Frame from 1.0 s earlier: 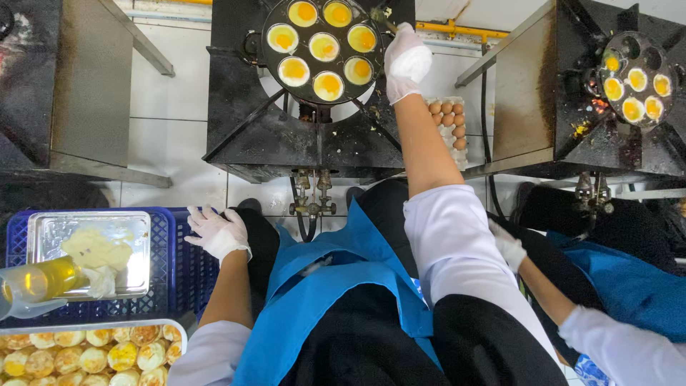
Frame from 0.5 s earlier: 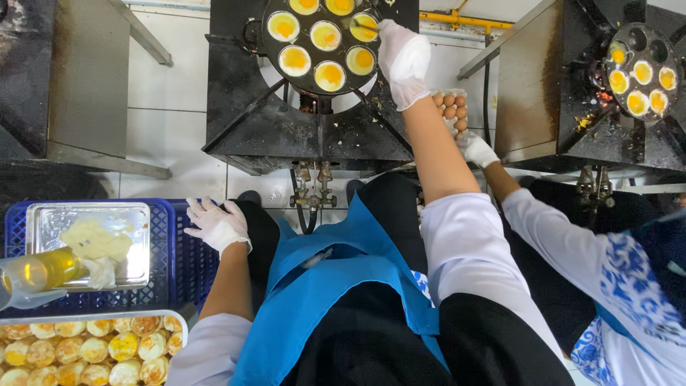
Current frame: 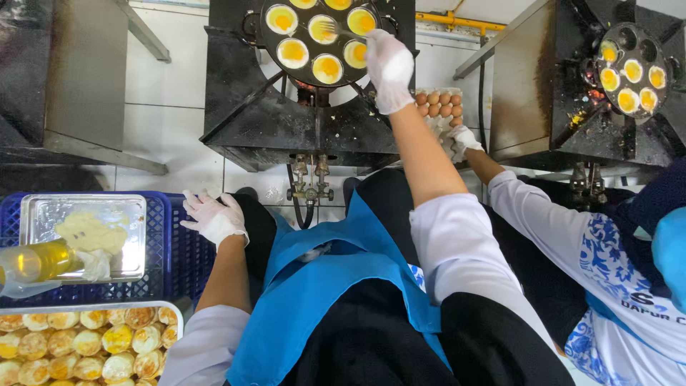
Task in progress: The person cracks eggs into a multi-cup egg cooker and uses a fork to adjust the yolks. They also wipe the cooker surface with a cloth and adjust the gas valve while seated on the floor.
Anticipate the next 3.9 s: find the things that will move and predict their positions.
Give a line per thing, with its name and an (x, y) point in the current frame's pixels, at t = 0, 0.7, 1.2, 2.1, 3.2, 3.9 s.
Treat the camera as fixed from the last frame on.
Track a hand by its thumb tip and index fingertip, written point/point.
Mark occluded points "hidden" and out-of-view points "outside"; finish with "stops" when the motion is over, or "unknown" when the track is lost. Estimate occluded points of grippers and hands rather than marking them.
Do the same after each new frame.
metal fork: (346, 32) (344, 56) (343, 72) (386, 124) (359, 134) (351, 132)
right hand: (372, 39)/(368, 36) (367, 53)/(365, 54) (369, 70)/(364, 74) (413, 150)/(408, 148) (367, 156)/(370, 148) (357, 164)/(358, 155)

